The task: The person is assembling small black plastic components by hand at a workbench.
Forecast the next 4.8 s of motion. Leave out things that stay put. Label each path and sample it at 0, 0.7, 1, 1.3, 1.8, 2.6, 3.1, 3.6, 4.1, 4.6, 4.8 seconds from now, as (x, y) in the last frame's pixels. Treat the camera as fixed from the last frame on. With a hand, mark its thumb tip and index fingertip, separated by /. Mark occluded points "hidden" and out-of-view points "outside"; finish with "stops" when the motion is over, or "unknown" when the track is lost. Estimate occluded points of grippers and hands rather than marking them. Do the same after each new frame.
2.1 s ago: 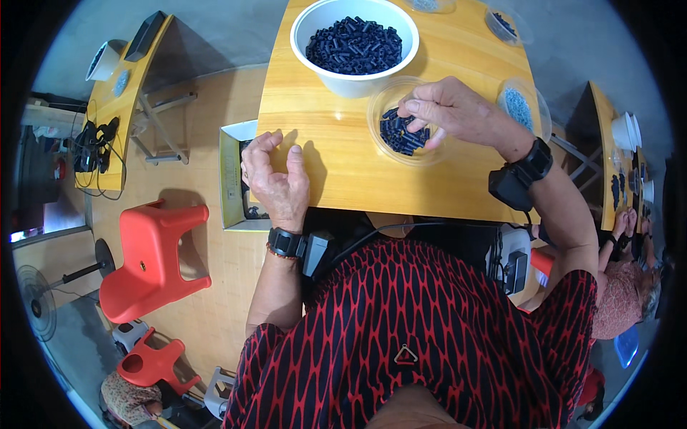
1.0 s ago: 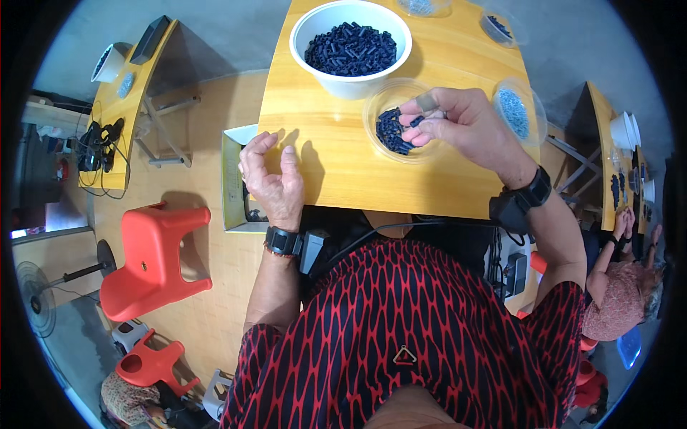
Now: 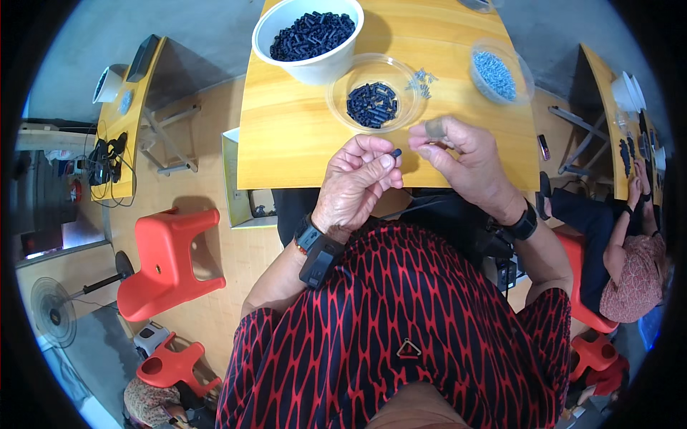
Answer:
small black plastic tube: (396, 153) (400, 161) (393, 161) (389, 160) (391, 161) (397, 165) (401, 165) (394, 163) (390, 162) (381, 151) (380, 148)
left hand: (383, 156)/(387, 146) (389, 162)/(392, 156) (385, 159)/(387, 154) (387, 164)/(388, 154) (389, 166)/(390, 155) (393, 167)/(391, 162) (397, 168)/(395, 163) (388, 168)/(389, 162) (386, 164)/(383, 160) (378, 156)/(375, 153) (377, 151)/(376, 145)
right hand: (425, 150)/(420, 134) (409, 171)/(415, 167) (451, 98)/(452, 94) (443, 82)/(445, 77) (452, 101)/(457, 99) (419, 169)/(424, 158) (426, 168)/(423, 158) (405, 170)/(408, 166) (408, 172)/(404, 166) (421, 97)/(419, 92) (406, 98)/(401, 95)

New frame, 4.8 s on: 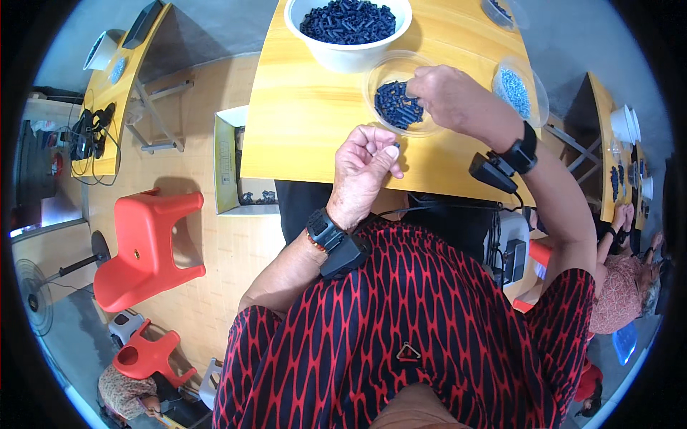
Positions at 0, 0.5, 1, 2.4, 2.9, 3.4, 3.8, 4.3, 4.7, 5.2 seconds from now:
small black plastic tube: (397, 145) (398, 142) (405, 149) (409, 159) (412, 160) (415, 163) (416, 170) (278, 150) (187, 145) hidden
small black plastic tip: hidden hidden (432, 140) (413, 156) (417, 155) hidden hidden hidden hidden hidden
left hand: (394, 147)/(392, 141) (396, 145)/(396, 137) (402, 154)/(404, 144) (404, 162)/(401, 157) (408, 165)/(403, 159) (404, 163)/(405, 159) (407, 170)/(410, 171) (392, 157)/(393, 161) (201, 143)/(198, 146) (222, 150)/(213, 147)
right hand: (426, 98)/(421, 94) (421, 100)/(417, 94) (444, 143)/(438, 129) (425, 156)/(423, 153) (429, 165)/(430, 156) (414, 178)/(418, 157) (414, 186)/(426, 175) (432, 167)/(441, 161) (460, 95)/(460, 89) (414, 114)/(415, 108)

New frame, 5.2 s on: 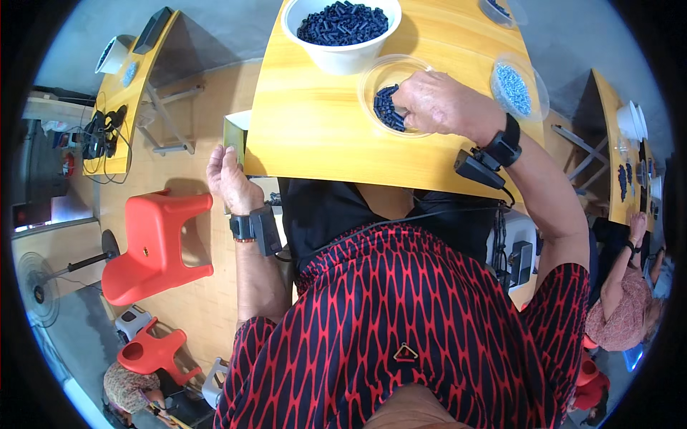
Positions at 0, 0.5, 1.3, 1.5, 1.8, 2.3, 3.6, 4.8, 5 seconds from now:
small black plastic tube: hidden hidden hidden (421, 183) (410, 176) (407, 177) (406, 169) (392, 154) (392, 152)
left hand: (229, 150)/(221, 147) (227, 143)/(217, 139) (419, 175)/(414, 165) (417, 178)/(415, 172) (408, 171)/(412, 171) (399, 172)/(406, 172) (398, 170)/(398, 166) (388, 156)/(391, 151) (387, 156)/(391, 149)
right hand: (412, 114)/(414, 108) (412, 112)/(407, 111) (432, 179)/(436, 169) (434, 178)/(441, 169) (462, 107)/(462, 103) (459, 115)/(461, 110) (421, 168)/(420, 162) (422, 112)/(425, 107) (420, 124)/(427, 115)

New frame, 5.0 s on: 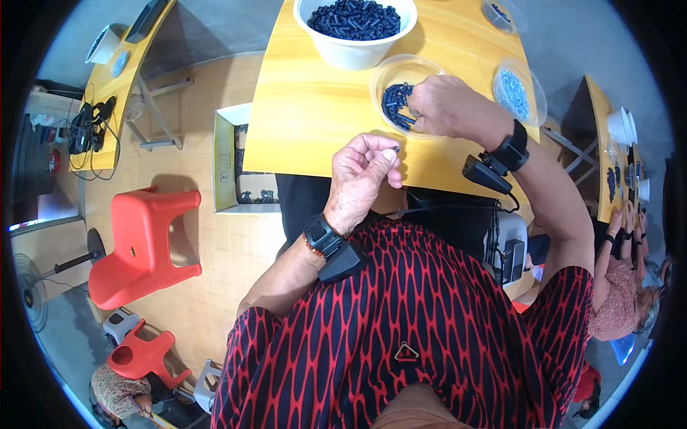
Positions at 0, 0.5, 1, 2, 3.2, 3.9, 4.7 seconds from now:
small black plastic tube: (396, 149) (393, 145) (403, 154) (402, 157) (407, 169) hidden hidden
left hand: (391, 152)/(394, 145) (389, 149)/(392, 143) (396, 158)/(400, 153) (398, 160)/(398, 158) (398, 169)/(401, 172) (211, 132)/(210, 134) (280, 114)/(272, 103)
right hand: (422, 121)/(429, 113) (424, 111)/(424, 103) (423, 145)/(426, 146) (416, 151)/(429, 154) (406, 186)/(416, 174) (426, 109)/(424, 109) (436, 124)/(435, 118)

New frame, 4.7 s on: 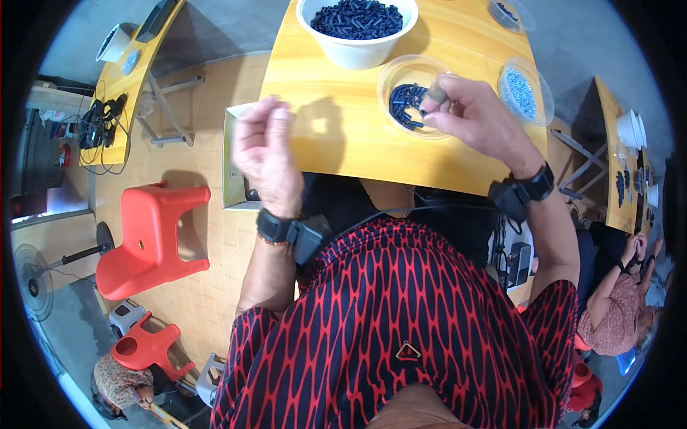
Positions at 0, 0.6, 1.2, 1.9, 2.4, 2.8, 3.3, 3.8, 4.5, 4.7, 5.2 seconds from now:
small black plastic tube: (423, 113) (420, 162) (415, 163) (416, 163) (419, 163) (419, 165) (419, 164) (417, 163) stops
tiny light blue pin: hidden hidden hidden hidden (446, 148) (424, 163) (424, 164) (421, 161) hidden hidden hidden
left hand: (281, 111)/(274, 101) (418, 167)/(417, 161) (414, 165)/(411, 162) (416, 166)/(414, 161) (417, 167)/(417, 161) (416, 169)/(417, 164) (416, 169)/(415, 163) (414, 167)/(413, 164) (408, 163)/(408, 160) stops
right hand: (437, 121)/(435, 115) (435, 171)/(439, 164) (460, 103)/(461, 102) (480, 120)/(476, 117) (454, 152)/(450, 139) (432, 165)/(431, 158) (435, 163)/(439, 163) (429, 168)/(436, 167) (442, 139)/(448, 135) (433, 112)/(431, 109) (419, 111)/(423, 108)

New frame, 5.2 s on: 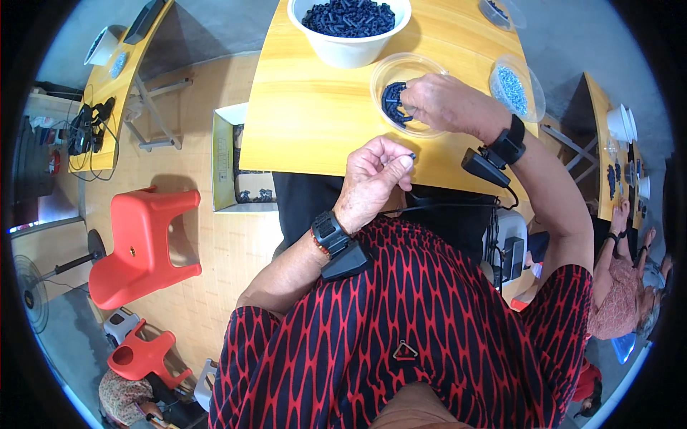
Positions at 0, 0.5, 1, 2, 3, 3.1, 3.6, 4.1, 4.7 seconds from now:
small black plastic tube: (412, 157) (409, 154) (412, 157) (410, 154) hidden hidden (203, 128) hidden hidden
small black plastic tip: hidden (429, 140) (418, 153) (414, 150) hidden hidden hidden hidden hidden
left hand: (409, 159)/(410, 157) (403, 156)/(406, 152) (405, 160)/(407, 157) (400, 156)/(407, 156) (401, 159)/(403, 162) (397, 154)/(398, 158) (207, 127)/(203, 131) (238, 116)/(224, 112) (415, 153)/(412, 144)
right hand: (414, 110)/(418, 106) (442, 140)/(433, 135) (428, 153)/(427, 150) (425, 169)/(436, 159) (411, 179)/(416, 167) (412, 175)/(415, 162) (418, 117)/(417, 112) (429, 109)/(429, 105) (424, 159)/(422, 155)

